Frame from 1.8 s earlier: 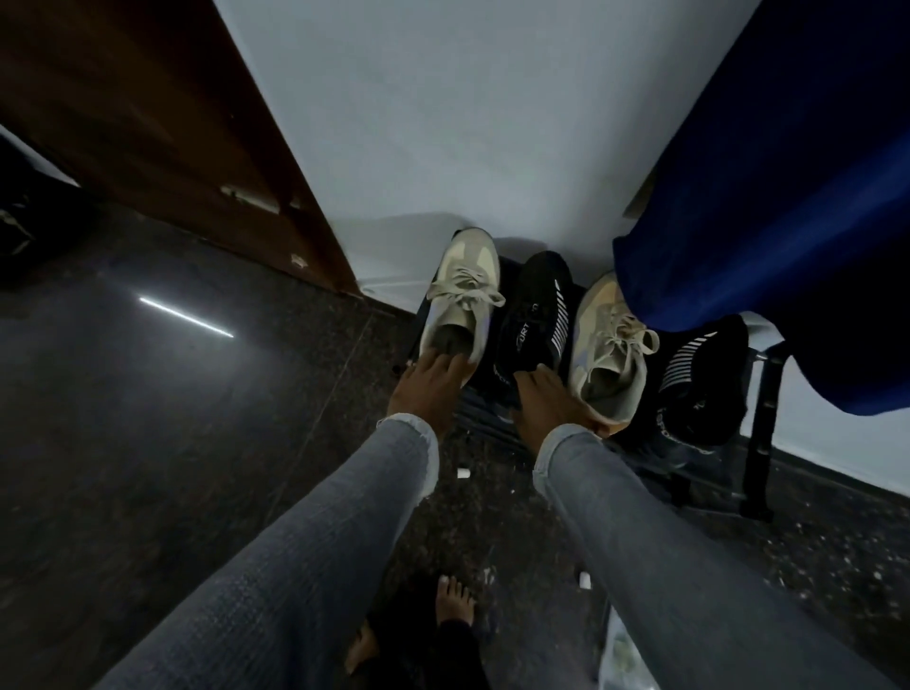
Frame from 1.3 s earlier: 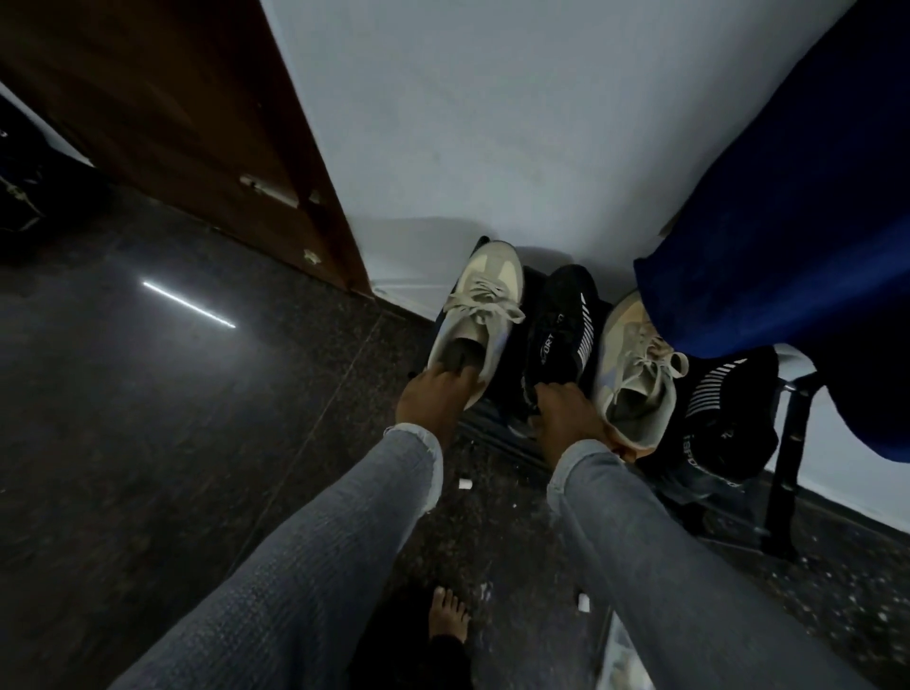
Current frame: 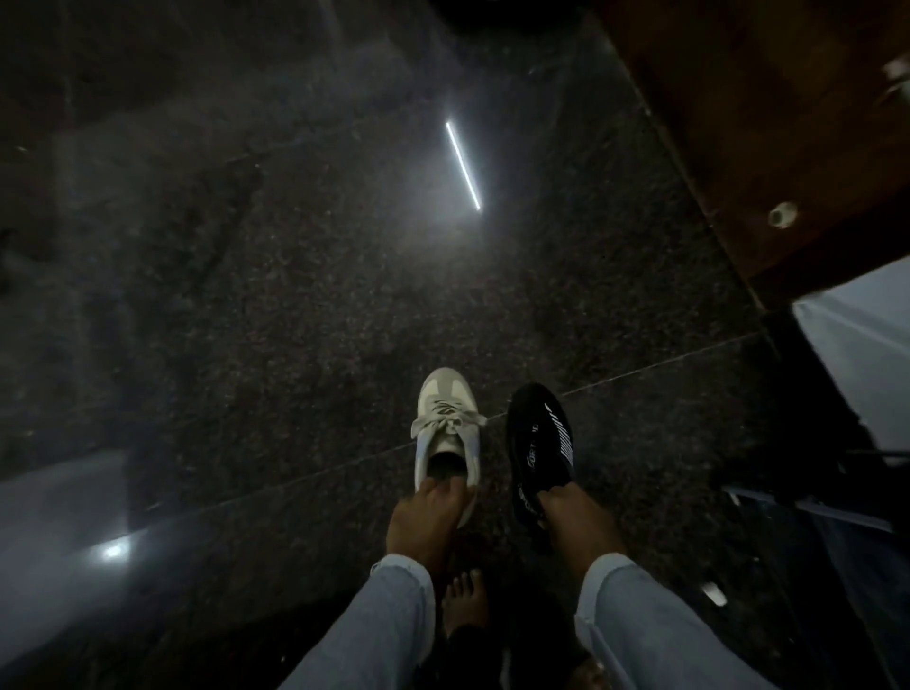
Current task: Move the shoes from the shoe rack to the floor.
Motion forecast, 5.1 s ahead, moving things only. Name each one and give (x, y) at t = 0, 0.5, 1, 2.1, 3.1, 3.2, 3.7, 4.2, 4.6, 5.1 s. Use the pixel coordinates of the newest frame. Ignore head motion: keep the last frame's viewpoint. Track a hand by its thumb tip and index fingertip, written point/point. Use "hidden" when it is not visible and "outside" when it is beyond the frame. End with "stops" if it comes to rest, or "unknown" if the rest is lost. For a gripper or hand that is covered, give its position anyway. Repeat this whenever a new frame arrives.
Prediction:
cream sneaker: (448, 441) (417, 404) (434, 427) stops
black shoe with white stripes: (540, 452) (483, 404) (496, 412) stops
cream sneaker: outside outside outside outside outside outside outside (775, 425) (575, 489) (568, 404)
black shoe with white stripes: outside outside outside outside outside outside outside outside (660, 550) (623, 416)
left hand: (458, 509)/(459, 485) (424, 443)/(426, 432) (433, 459)/(431, 441) outside outside outside outside outside/(903, 580) (619, 585)/(619, 549) (592, 466)/(595, 446)
right hand: (556, 510)/(541, 499) (490, 436)/(485, 431) (493, 463)/(491, 463) outside outside outside unknown

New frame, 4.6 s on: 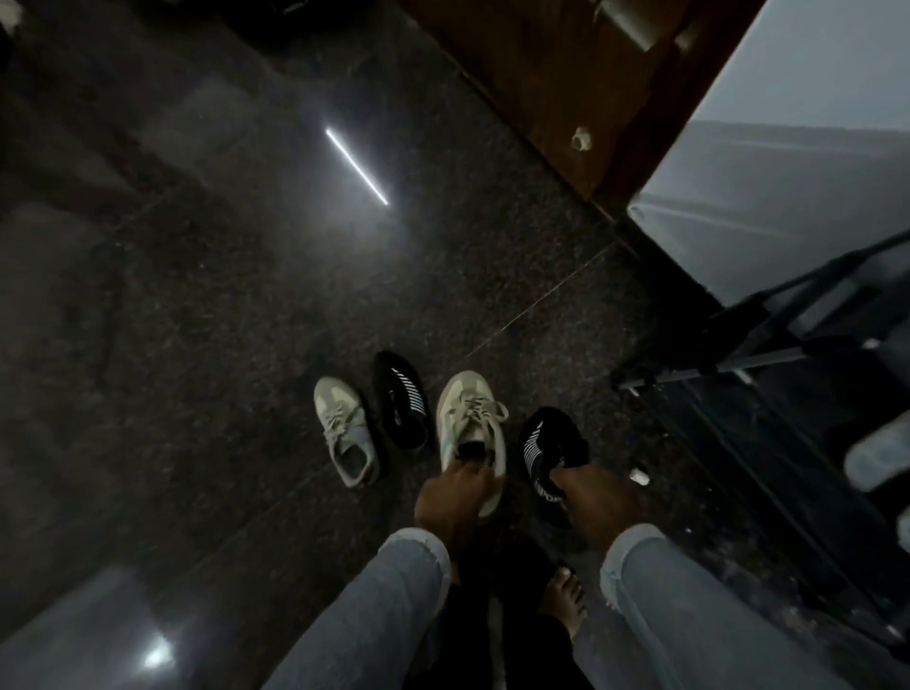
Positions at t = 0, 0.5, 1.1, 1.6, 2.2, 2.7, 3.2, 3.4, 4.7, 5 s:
cream sneaker: (471, 435) (460, 364) (462, 371) stops
black shoe with white stripes: (553, 458) (514, 353) stops
left hand: (489, 499)/(490, 471) (467, 411)/(471, 393) (515, 439)/(519, 418) (645, 477)/(663, 437) (822, 566)/(868, 515) outside outside outside outside/(908, 653) outside
right hand: (569, 488)/(557, 481) (524, 415)/(520, 411) (555, 430)/(558, 416) (699, 504)/(704, 482) (903, 647)/outside outside outside outside outside outside

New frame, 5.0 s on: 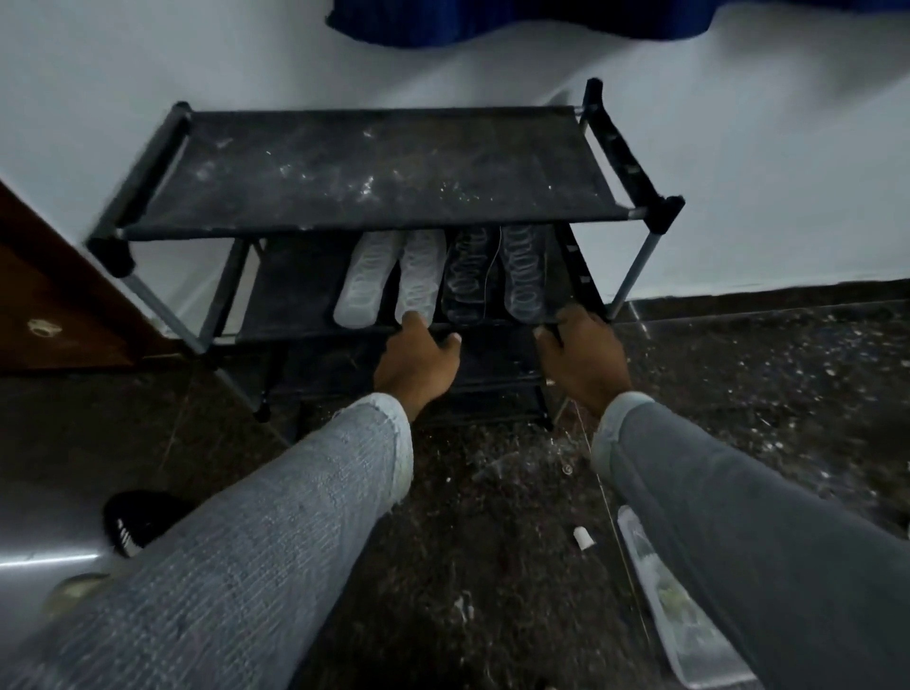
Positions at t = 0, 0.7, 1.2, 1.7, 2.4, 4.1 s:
black insole with chalk scribbles: (469, 275) (469, 275) (473, 290) (478, 298) (488, 487) (477, 532)
dark gray insole with chalk scribbles: (523, 272) (523, 272) (527, 282) (528, 296) (562, 485) (525, 529)
left hand: (457, 331)/(424, 324) (455, 311)/(435, 314) (472, 331)/(470, 335) (468, 341)/(468, 335) (478, 554)/(479, 550) (435, 512)/(437, 527)
right hand: (540, 330)/(555, 329) (530, 304)/(550, 314) (539, 319)/(537, 330) (542, 330)/(541, 334) (584, 555)/(586, 558) (562, 531)/(558, 535)

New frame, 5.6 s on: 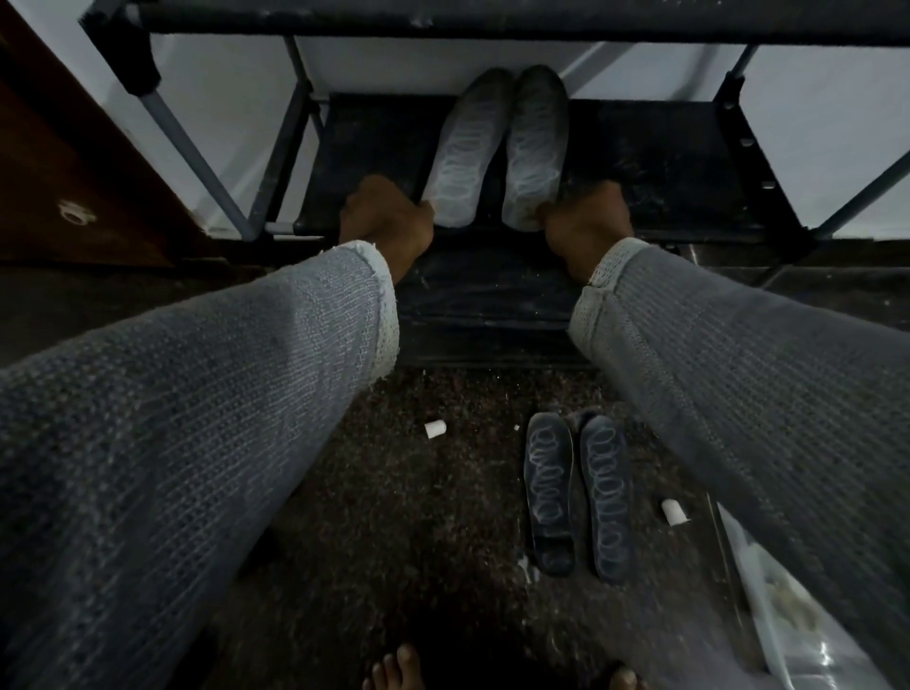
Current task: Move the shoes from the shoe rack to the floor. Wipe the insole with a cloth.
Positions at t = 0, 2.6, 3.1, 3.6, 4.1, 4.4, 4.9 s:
left hand: (429, 200)/(401, 208) (392, 571)/(403, 575) unknown
right hand: (536, 203)/(558, 204) (503, 572)/(506, 561) (512, 526)/(511, 518) (687, 489)/(683, 487) (845, 612)/(853, 609) (803, 632)/(799, 612) (804, 630)/(781, 600)

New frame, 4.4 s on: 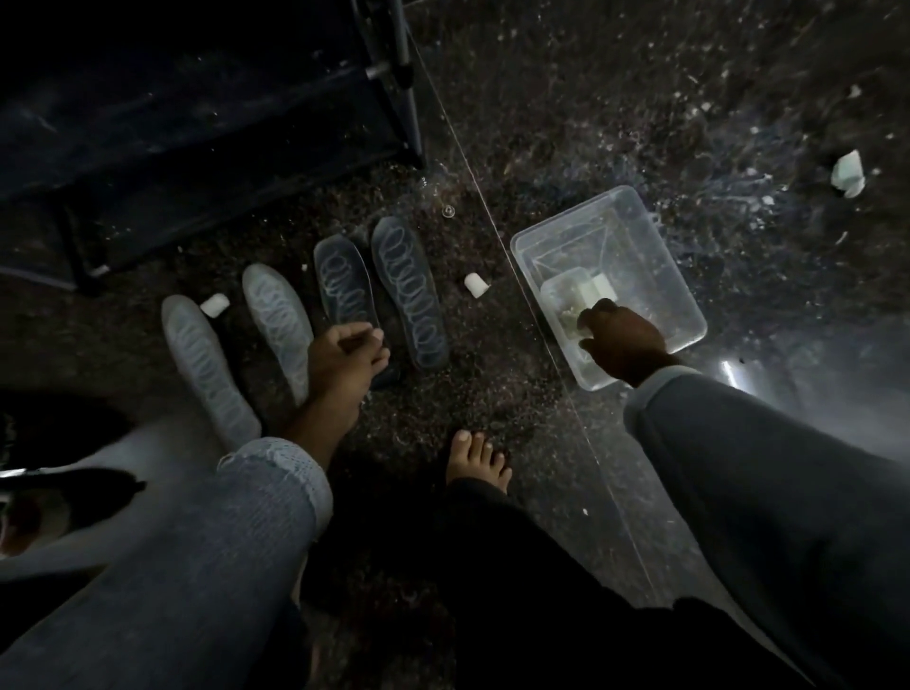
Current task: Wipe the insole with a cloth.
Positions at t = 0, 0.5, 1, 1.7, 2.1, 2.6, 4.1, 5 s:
dark gray insole with chalk scribbles: (409, 292) (409, 292) (409, 292) (409, 292) (409, 292) (409, 291) (261, 191) outside
small cream cloth: (572, 319) (572, 319) (568, 317) (565, 300) (515, 301) (458, 312) (270, 187) outside
left hand: (378, 332)/(370, 328) (383, 340)/(374, 336) (387, 333)/(377, 330) (421, 316)/(414, 314) (415, 322)/(410, 320) (417, 335)/(405, 334) (289, 299)/(269, 300) outside
right hand: (582, 339)/(582, 324) (585, 337)/(571, 322) (573, 325)/(573, 314) (588, 283)/(583, 306) (522, 288)/(518, 297) (458, 306)/(458, 305) (280, 179)/(267, 180) outside

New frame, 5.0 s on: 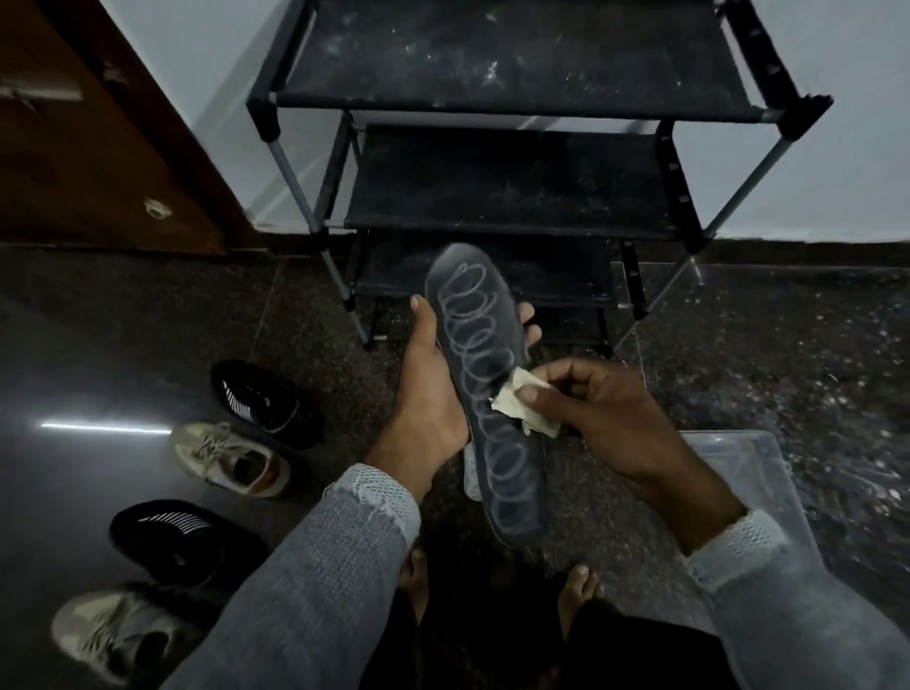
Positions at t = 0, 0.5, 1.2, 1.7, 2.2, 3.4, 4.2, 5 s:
dark gray insole with chalk scribbles: (489, 390) (482, 397) (501, 405) (495, 404) (516, 415) (509, 413) (511, 419) (504, 415)
small cream cloth: (528, 401) (569, 331) (565, 316) (549, 319) (527, 285) (575, 280) (519, 281) (518, 286)
left hand: (417, 301)/(500, 305) (437, 286)/(513, 307) (455, 296)/(522, 321) (459, 289)/(512, 319) (486, 308)/(541, 322) (479, 303)/(529, 323) (499, 311)/(548, 327) (483, 304)/(535, 321)
right hand: (525, 393)/(520, 386) (576, 318)/(575, 317) (575, 322)/(572, 299) (545, 323)/(556, 295) (538, 292)/(531, 277) (588, 285)/(571, 272) (534, 293)/(522, 275) (526, 301)/(513, 292)

